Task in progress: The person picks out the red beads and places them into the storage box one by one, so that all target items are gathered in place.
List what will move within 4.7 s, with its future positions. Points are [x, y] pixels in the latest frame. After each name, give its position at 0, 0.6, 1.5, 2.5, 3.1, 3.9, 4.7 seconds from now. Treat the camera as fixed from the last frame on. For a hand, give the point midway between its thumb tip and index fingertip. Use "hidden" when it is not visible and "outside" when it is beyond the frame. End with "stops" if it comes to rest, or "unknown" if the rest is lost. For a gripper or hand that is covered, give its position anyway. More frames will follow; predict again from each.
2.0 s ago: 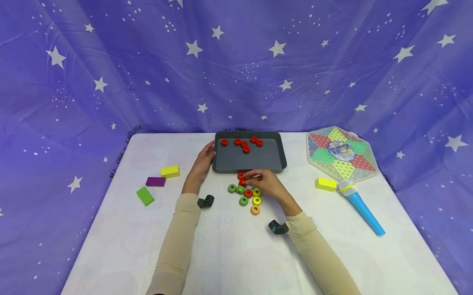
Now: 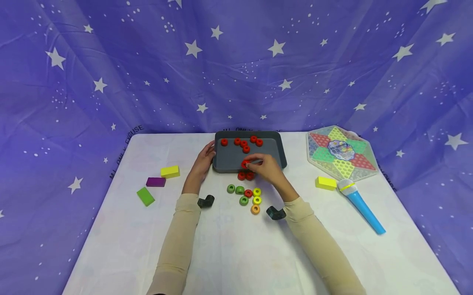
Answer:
red ring bead: [245, 164] [251, 152] stops
right hand: [246, 164] [255, 150] [259, 147] [261, 157] [252, 179] [249, 182] [248, 182]

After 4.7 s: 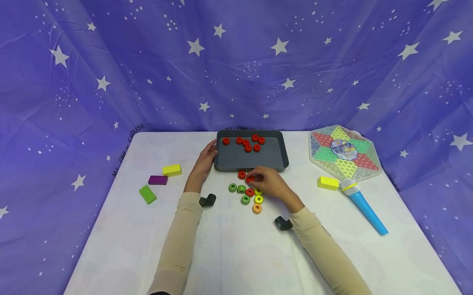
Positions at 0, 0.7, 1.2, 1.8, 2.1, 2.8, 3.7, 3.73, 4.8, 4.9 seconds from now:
red ring bead: [249, 179] [264, 155] [263, 149] [263, 148] [263, 149] hidden [263, 149] stops
right hand: [250, 181] [264, 156] [265, 152] [266, 150] [266, 150] [262, 148] [244, 180] [243, 180] [237, 178] [237, 174]

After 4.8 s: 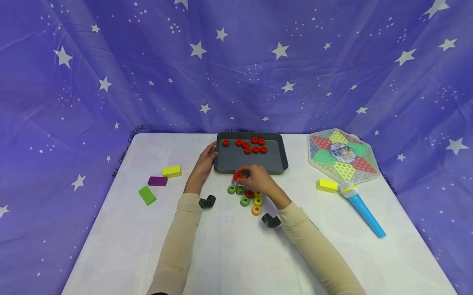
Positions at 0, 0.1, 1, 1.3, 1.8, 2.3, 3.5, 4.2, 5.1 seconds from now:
red ring bead: [238, 176] [238, 173] [236, 151] [233, 151] stops
red ring bead: [249, 194] [249, 194] [249, 194] [249, 194] [249, 194] [249, 194] [249, 194] [249, 193] [249, 162]
right hand: [237, 179] [238, 175] [236, 153] [235, 152] [232, 151] [231, 151] [246, 181] [249, 197] [248, 165]

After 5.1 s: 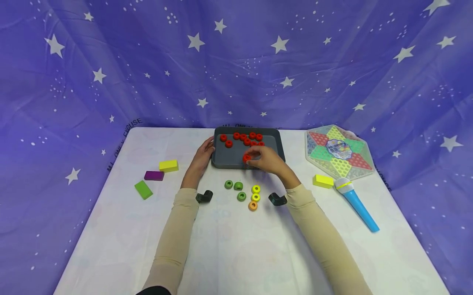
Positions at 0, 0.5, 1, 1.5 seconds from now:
red ring bead: [247, 158] [238, 146] stops
right hand: [246, 161] [239, 148] stops

